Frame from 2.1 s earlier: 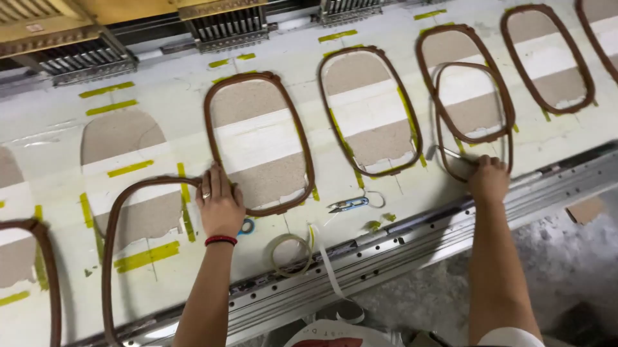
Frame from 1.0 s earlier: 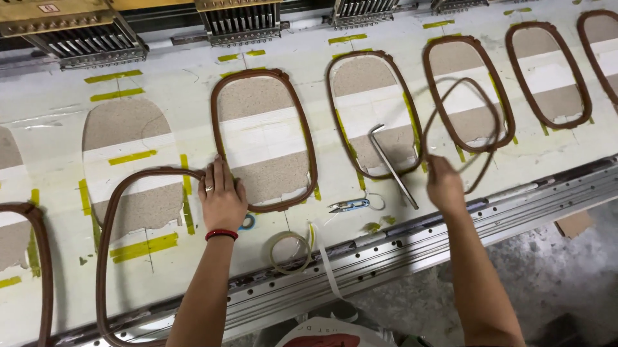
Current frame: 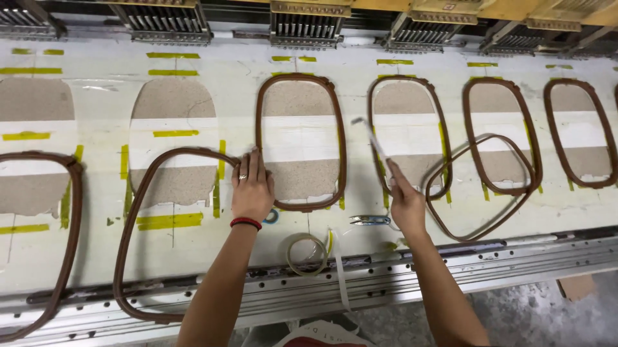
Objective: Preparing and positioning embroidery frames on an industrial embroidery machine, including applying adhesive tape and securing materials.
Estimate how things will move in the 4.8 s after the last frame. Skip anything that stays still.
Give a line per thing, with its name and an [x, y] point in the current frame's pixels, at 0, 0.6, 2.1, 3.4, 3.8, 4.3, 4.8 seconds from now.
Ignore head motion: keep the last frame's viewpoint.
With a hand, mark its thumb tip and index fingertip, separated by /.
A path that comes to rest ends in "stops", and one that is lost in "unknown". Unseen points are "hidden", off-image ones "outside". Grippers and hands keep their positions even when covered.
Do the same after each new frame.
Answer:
L-shaped metal wrench: [377, 147] [376, 193] [306, 80] [371, 146] [359, 167] [359, 176] [359, 176]
thick brown embroidery hoop: [181, 235] [181, 235] [181, 235] [181, 235] [178, 230] [37, 218] [26, 236]
left hand: [270, 174]/[261, 154] [270, 173]/[261, 153] [262, 171]/[256, 166] [199, 191]/[187, 180] [112, 240]/[104, 243] outside [56, 196]/[46, 172]
right hand: [394, 184]/[389, 163] [397, 233]/[391, 214] [327, 107]/[316, 89] [391, 181]/[386, 163] [378, 201]/[370, 180] [343, 241]/[339, 223] [356, 221]/[361, 212]

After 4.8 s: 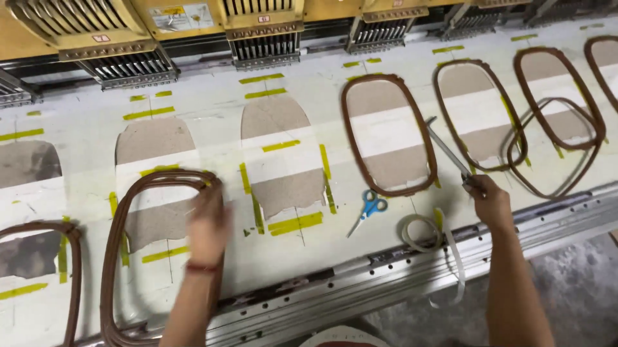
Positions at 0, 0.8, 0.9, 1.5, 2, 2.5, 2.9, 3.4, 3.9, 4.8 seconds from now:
small metal thread snips: [470, 182] [384, 212] [381, 208] [348, 208] [354, 177] [344, 176] [339, 137] [329, 134] stops
left hand: [230, 205]/[222, 185] [276, 115]/[279, 117] [264, 123]/[270, 120] [281, 132]/[293, 134] [301, 163]/[305, 156] [301, 134]/[301, 137] [297, 137]/[300, 134] [303, 132]/[298, 135] [290, 129]/[290, 126] [298, 136]/[298, 127]
right hand: [471, 188]/[470, 180] [393, 212]/[388, 202] [390, 210]/[386, 199] [358, 207]/[351, 198] [356, 181]/[354, 164] [345, 177]/[344, 160] [343, 140]/[344, 123] [334, 135]/[336, 124] stops

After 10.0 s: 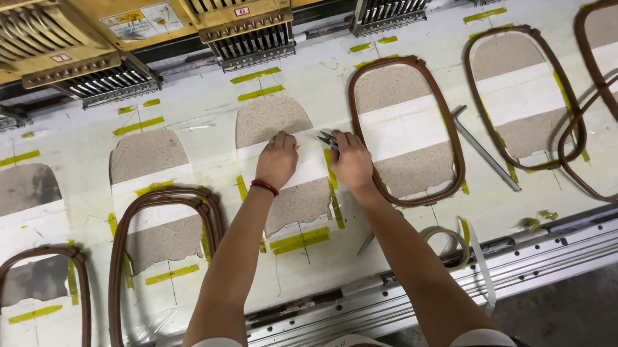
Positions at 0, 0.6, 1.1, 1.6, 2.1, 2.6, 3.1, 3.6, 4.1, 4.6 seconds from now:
small metal thread snips: [328, 141] [326, 142] [328, 141] [319, 165] [310, 163] [311, 160] [309, 159] [303, 161] [299, 158] [305, 156]
left hand: [293, 148]/[291, 144] [300, 135]/[300, 139] [296, 147]/[294, 142] [287, 165]/[292, 159] [293, 164]/[294, 157] [295, 161]/[298, 160] [294, 160]/[294, 159] [289, 155]/[287, 155] [289, 155]/[287, 155] [299, 161]/[295, 147]
right hand: [334, 148]/[333, 135] [327, 145]/[325, 135] [330, 144]/[330, 138] [320, 171]/[317, 158] [316, 172]/[313, 158] [319, 168]/[309, 158] [316, 169]/[316, 155] [308, 170]/[309, 156] [308, 170]/[307, 155] [311, 168]/[314, 152]

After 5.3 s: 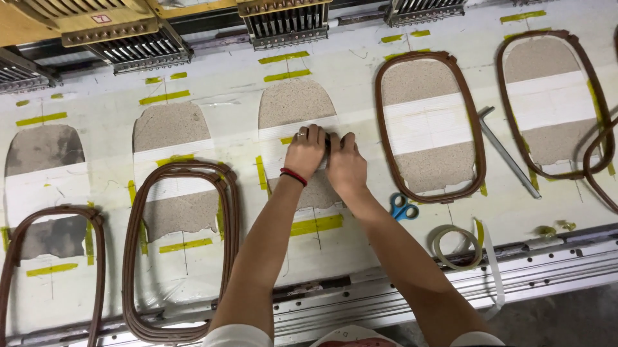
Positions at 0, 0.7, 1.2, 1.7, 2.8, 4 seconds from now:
small metal thread snips: [328, 143] [354, 133] stops
yellow tape strip: [288, 140] [302, 136] [293, 138] [301, 136] hidden [285, 136]
left hand: [318, 134]/[319, 132] [297, 134]/[301, 132] [282, 138]/[284, 136] [309, 146]/[292, 125] [317, 152]/[297, 140] [280, 130]/[277, 132]
right hand: [332, 158]/[335, 136] [356, 139]/[358, 124] [354, 138]/[357, 126] stops

